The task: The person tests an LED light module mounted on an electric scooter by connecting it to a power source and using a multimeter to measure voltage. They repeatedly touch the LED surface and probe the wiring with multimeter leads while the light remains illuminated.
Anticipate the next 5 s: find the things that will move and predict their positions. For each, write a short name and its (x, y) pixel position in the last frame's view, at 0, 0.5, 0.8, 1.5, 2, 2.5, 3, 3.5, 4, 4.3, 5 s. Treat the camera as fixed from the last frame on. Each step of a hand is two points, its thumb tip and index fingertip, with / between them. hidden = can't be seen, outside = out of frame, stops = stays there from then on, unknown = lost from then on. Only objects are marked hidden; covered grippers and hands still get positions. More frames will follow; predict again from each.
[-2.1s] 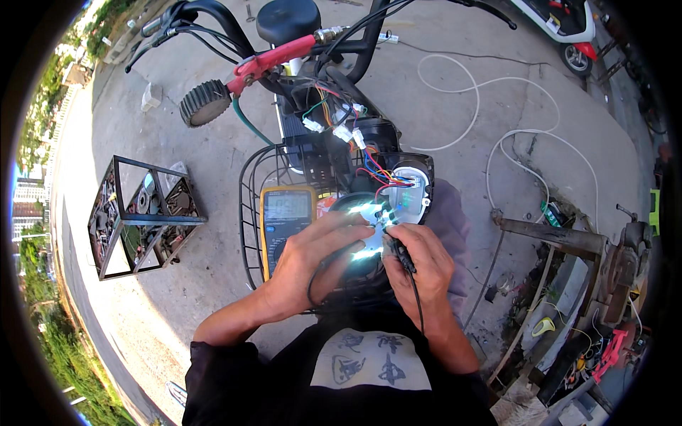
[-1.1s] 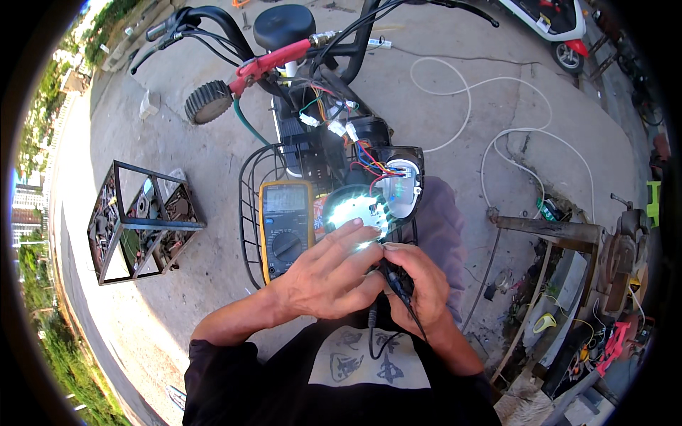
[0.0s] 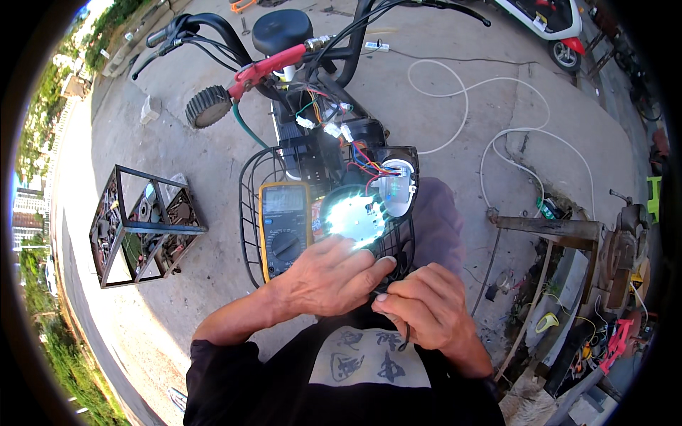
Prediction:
black multimeter probe: (384, 290) (461, 244) (429, 236) (408, 240) (418, 241) (420, 242) (418, 248) (413, 246) (411, 244) stops
black multimeter probe: hidden hidden (376, 239) (369, 226) stops
left hand: (365, 282)/(388, 258) (360, 265)/(377, 255) (361, 268)/(375, 252) (355, 257)/(364, 237) (357, 255)/(367, 236) (356, 255)/(368, 234) (356, 256)/(369, 234) (356, 255)/(369, 234) (356, 256)/(371, 233) (358, 257)/(370, 235) (359, 260)/(371, 232)
right hand: (381, 308)/(381, 297) (485, 278)/(481, 246) (412, 248)/(428, 233) (395, 239)/(398, 217) (394, 233)/(400, 220) (395, 233)/(401, 220) (393, 240)/(397, 224) (391, 241)/(395, 223) (390, 240)/(393, 221) (390, 238)/(394, 222) (395, 235)/(395, 224)

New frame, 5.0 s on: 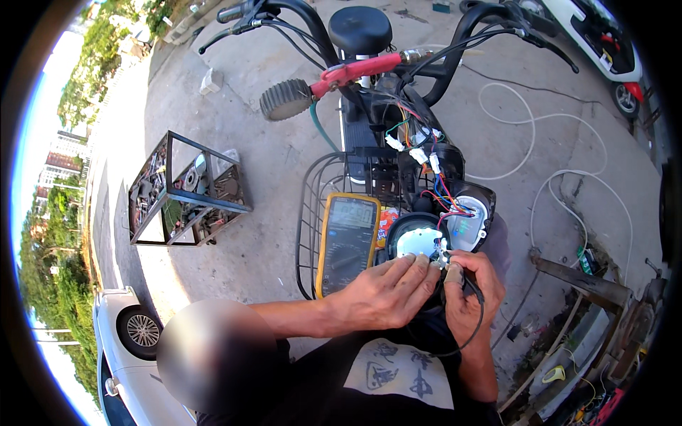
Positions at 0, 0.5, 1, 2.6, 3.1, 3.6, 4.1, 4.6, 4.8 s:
black multimeter probe: (469, 280) (467, 283) (469, 283) (470, 281) (478, 284) (460, 286) (484, 290) stops
black multimeter probe: (435, 256) (432, 255) (432, 256) (435, 255) (433, 256) (440, 307) (456, 321) stops
left hand: (413, 289)/(432, 264) (411, 285)/(430, 267) (410, 285)/(429, 266) (414, 287)/(432, 264) (413, 287)/(432, 270) (417, 323)/(434, 311) (407, 290)/(411, 259) (409, 281)/(414, 253) (409, 276)/(415, 251)
right hand: (452, 271)/(457, 261) (448, 273)/(458, 259) (449, 275)/(459, 259) (453, 272)/(459, 261) (459, 274)/(469, 264) (440, 312)/(443, 297) (455, 309)/(467, 300) stops

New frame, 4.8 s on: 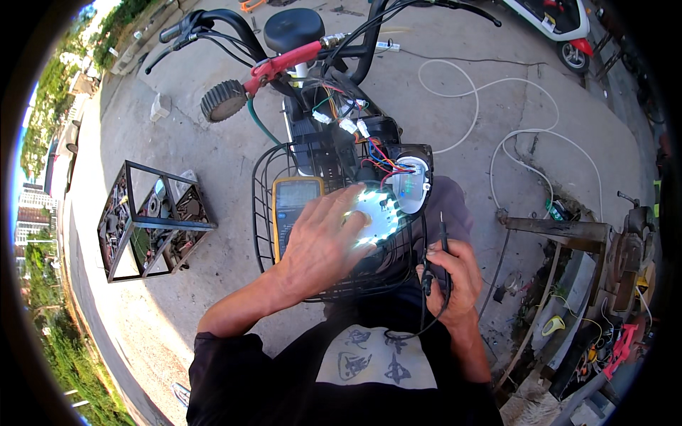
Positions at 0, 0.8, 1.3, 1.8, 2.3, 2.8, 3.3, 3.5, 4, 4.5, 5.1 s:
round LED light board: (373, 216) (373, 216) (373, 219) (373, 219) (366, 211) (363, 206) (369, 205) (372, 203) (351, 183) (348, 183) (359, 195)
black multimeter probe: (444, 243) (446, 243) (447, 244) (452, 241) (429, 238) (424, 237) (431, 228) (432, 227) (430, 224) (431, 225) (440, 222)
black multimeter probe: (426, 278) (427, 278) (429, 279) (436, 277) (419, 270) (425, 252) (432, 247) (434, 249) (433, 250) (432, 251) (440, 250)
left hand: (366, 246)/(366, 219) (364, 244)/(362, 210) (365, 246)/(371, 197) (366, 238)/(374, 191) (359, 211)/(363, 183) (354, 213)/(359, 183) (363, 240)/(372, 191) (362, 234)/(371, 197) (330, 175)/(351, 179) (326, 173)/(351, 177) (345, 211)/(357, 187)
right hand: (421, 266)/(431, 253) (425, 268)/(433, 253) (423, 267)/(434, 253) (428, 264)/(438, 252) (405, 264)/(416, 248) (396, 252)/(408, 233) (405, 246)/(417, 226) (406, 246)/(417, 227) (406, 246)/(417, 228) (407, 251)/(418, 231) (415, 249)/(427, 230)

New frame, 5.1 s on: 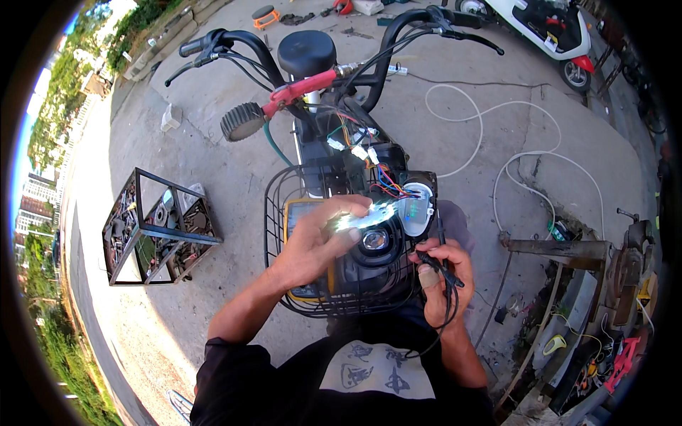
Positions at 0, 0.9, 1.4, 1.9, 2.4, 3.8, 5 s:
black multimeter probe: (442, 244) (440, 246) (434, 244) (454, 243) (511, 245) (484, 247) (421, 231)
black multimeter probe: (441, 269) (436, 265) (428, 272) (448, 276) (505, 277) (478, 272) (398, 248)
left hand: (354, 232)/(365, 210) (359, 251)/(367, 214) (353, 244)/(367, 207) (343, 237)/(367, 202) (343, 233)/(366, 196) (343, 237)/(371, 203) (353, 243)/(369, 203)
right hand: (419, 269)/(430, 251) (416, 265)/(426, 248) (408, 267)/(419, 252) (429, 270)/(439, 254) (487, 272)/(493, 256) (457, 268)/(468, 255) (398, 254)/(404, 239)

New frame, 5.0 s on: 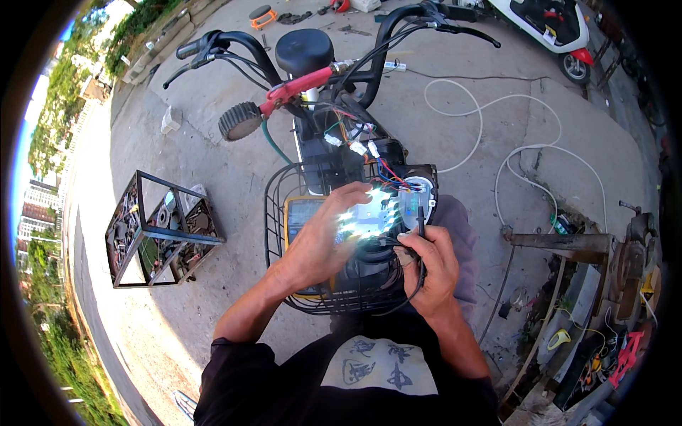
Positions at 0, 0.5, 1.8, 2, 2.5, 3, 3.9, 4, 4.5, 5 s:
black multimeter probe: (421, 226) (432, 227) (427, 225) (427, 225) (428, 228) (409, 235) stops
black multimeter probe: (399, 244) (399, 234) (395, 232) (396, 232) (397, 243) (388, 254) stops
left hand: (354, 240)/(369, 199) (354, 238)/(370, 200) (351, 236)/(370, 204) (351, 238)/(370, 204) (354, 238)/(365, 198) (359, 242)/(368, 203) (363, 225)/(364, 196) stops
right hand: (398, 250)/(404, 234) (406, 247)/(415, 235) (404, 247)/(411, 231) (406, 246)/(413, 230) (409, 250)/(413, 237) (396, 259)/(394, 241) stops

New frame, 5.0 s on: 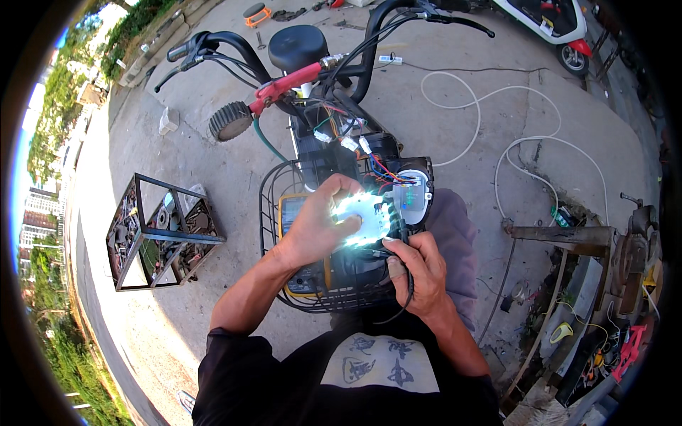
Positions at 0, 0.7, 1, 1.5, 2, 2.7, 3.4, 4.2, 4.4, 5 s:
black multimeter probe: (404, 233) (420, 235) (421, 235) (422, 233) (413, 234) (423, 230) (414, 243) (425, 249) stops
black multimeter probe: (379, 253) (393, 253) (394, 252) (396, 249) (388, 254) (387, 258) (375, 230) (380, 225) stops
left hand: (355, 221)/(358, 193) (354, 215)/(358, 193) (353, 214)/(359, 194) (355, 214)/(362, 196) (359, 217)/(364, 197) (368, 272)/(380, 252) (353, 278)/(380, 258) (365, 274)/(385, 248) stops
right hand: (391, 260)/(388, 241) (400, 258)/(401, 241) (402, 257)/(403, 240) (402, 255)/(406, 237) (390, 261)/(400, 242) (397, 259)/(411, 241) (402, 245)/(409, 223) (403, 242)/(405, 230) stops

